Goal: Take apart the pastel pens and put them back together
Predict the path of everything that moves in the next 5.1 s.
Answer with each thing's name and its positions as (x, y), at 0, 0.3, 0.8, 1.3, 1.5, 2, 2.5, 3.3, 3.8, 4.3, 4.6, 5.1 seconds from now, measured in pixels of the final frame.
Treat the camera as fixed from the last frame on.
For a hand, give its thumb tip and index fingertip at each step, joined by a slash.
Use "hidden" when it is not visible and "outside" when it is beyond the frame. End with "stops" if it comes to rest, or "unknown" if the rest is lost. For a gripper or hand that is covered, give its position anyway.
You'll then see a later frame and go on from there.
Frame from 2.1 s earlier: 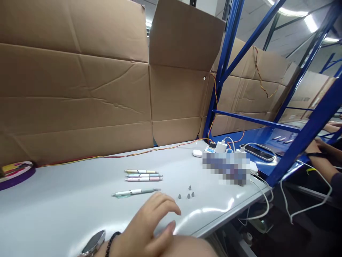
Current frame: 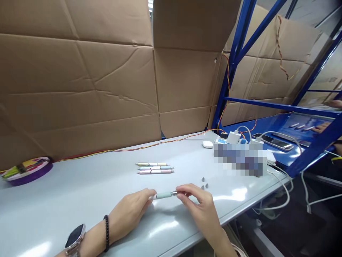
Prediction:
green pastel pen: (155, 196) (156, 198) (156, 200) (157, 200) (156, 198) (165, 201) (162, 229) (158, 218) (161, 222) (162, 227) (163, 226) (165, 218)
silver cone pen tip: (175, 193) (176, 195) (176, 197) (176, 199) (176, 194) (184, 190) (175, 196) (164, 186) (166, 186) (167, 192) (169, 190) (176, 187)
left hand: (148, 198)/(155, 199) (150, 201)/(155, 200) (151, 202)/(156, 201) (153, 202)/(157, 201) (152, 202)/(156, 198) (154, 218)/(163, 214) outside outside outside outside outside outside
right hand: (180, 193)/(176, 192) (179, 196)/(174, 195) (174, 200)/(170, 196) (176, 196)/(176, 205) (175, 198)/(173, 198) (183, 186)/(182, 197) (175, 194)/(170, 203) (160, 208)/(163, 222) (159, 214)/(158, 221) (159, 221)/(160, 231) (160, 219)/(163, 229) (175, 197)/(166, 200)

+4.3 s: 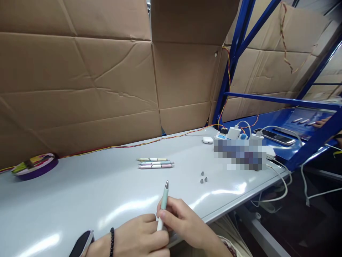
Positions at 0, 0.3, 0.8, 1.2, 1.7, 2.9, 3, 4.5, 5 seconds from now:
green pastel pen: (162, 216) (163, 214) (165, 207) (166, 218) (166, 222) (163, 221) (163, 223) (175, 206) (203, 155)
silver cone pen tip: (167, 184) (168, 182) (175, 179) (184, 195) hidden (172, 194) (173, 195) (195, 180) (206, 173)
left hand: outside (171, 253)/outside (167, 249)/(165, 251) outside outside outside outside (167, 251)/(175, 245) (150, 169)/(155, 167)
right hand: (159, 211)/(160, 220) (160, 209)/(163, 218) (174, 189)/(166, 192) (181, 185)/(192, 205) (181, 190)/(185, 207) (176, 192)/(166, 194) (175, 193)/(167, 197) (186, 189)/(185, 190) (210, 161)/(207, 159)

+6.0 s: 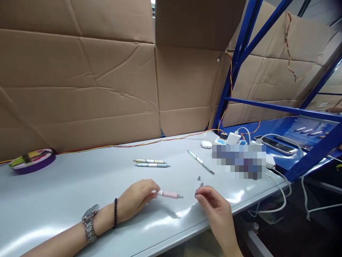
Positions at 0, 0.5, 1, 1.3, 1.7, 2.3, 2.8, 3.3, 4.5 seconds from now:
silver cone pen tip: (197, 194) (180, 198) (181, 199) (180, 199) (180, 200) (181, 197) (181, 200) stops
right hand: (197, 193)/(196, 196) (183, 200)/(181, 199) (183, 202)/(181, 201) (183, 202)/(179, 201) (183, 202)/(178, 202) (181, 199)/(177, 199) (180, 201)/(181, 209) (183, 201)/(181, 203) (183, 196)/(184, 208)

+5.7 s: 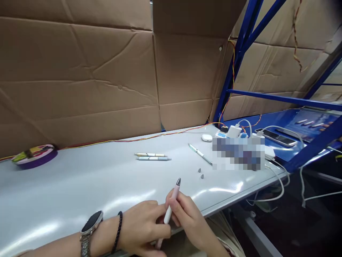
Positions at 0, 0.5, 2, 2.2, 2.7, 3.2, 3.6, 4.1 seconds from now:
pink pastel pen: (168, 213) (167, 216) (203, 162) (200, 162) stops
blue pastel pen: (153, 158) (153, 158) (153, 158) (154, 161) (154, 176) (161, 187) (161, 189) (161, 191)
silver cone pen tip: (178, 182) (179, 183) (220, 170) (219, 171) (216, 174) (213, 178) stops
silver cone pen tip: (202, 176) (202, 176) (202, 176) (202, 176) (194, 181) (183, 186) (178, 188) hidden
left hand: outside/(163, 239) outside/(160, 242) (153, 178)/(159, 162) (154, 177)/(156, 161) (155, 175)/(152, 179) (159, 188)/(159, 191) (160, 190)/(159, 193) (161, 190)/(159, 195)
right hand: (170, 196)/(169, 211) (169, 198)/(167, 212) (209, 165)/(208, 165) (206, 167)/(204, 168) (197, 182)/(199, 187) (185, 187)/(181, 187) (178, 190)/(174, 189) (176, 189)/(174, 191)

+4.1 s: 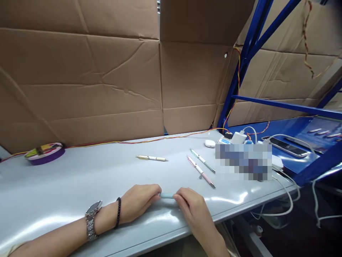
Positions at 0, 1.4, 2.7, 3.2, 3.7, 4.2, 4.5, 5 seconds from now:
blue pastel pen: (159, 196) (160, 198) (173, 211) (170, 212) (169, 211) (199, 167) (211, 167) (203, 164)
silver cone pen tip: hidden (179, 201) (192, 185) (184, 185) (184, 185) hidden hidden hidden
left hand: (160, 195)/(158, 199) (160, 198)/(159, 200) outside/(162, 238) outside/(151, 240) outside/(152, 238) (151, 179)/(154, 180) (147, 166)/(150, 157) (150, 169)/(152, 158)
right hand: (175, 195)/(173, 197) (174, 203)/(172, 197) (190, 181)/(185, 191) (175, 191)/(172, 202) (176, 190)/(173, 201) (211, 177)/(212, 180) (214, 169)/(215, 170) (206, 173)/(203, 170)

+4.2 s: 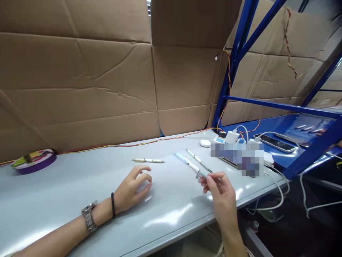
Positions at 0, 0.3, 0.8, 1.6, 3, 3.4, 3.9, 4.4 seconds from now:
blue pastel pen: (193, 167) (205, 166) (198, 163) (199, 166) stops
yellow pastel pen: (148, 161) (148, 161) (149, 161) (154, 173) (159, 189) (159, 193) stops
silver cone pen tip: (197, 177) (197, 177) (197, 177) hidden (178, 191) stops
left hand: (147, 182)/(150, 183) (144, 169)/(146, 159) (146, 171)/(149, 161) (147, 175)/(149, 176) (157, 191)/(155, 191) (159, 196)/(157, 198) (158, 193)/(157, 196) (158, 193)/(158, 195)
right hand: (206, 176)/(207, 179) (210, 168)/(211, 169) (201, 173)/(199, 170) (194, 180)/(194, 183) (177, 192)/(174, 190) (176, 190)/(178, 204) (180, 188)/(179, 199) (180, 187)/(182, 200)

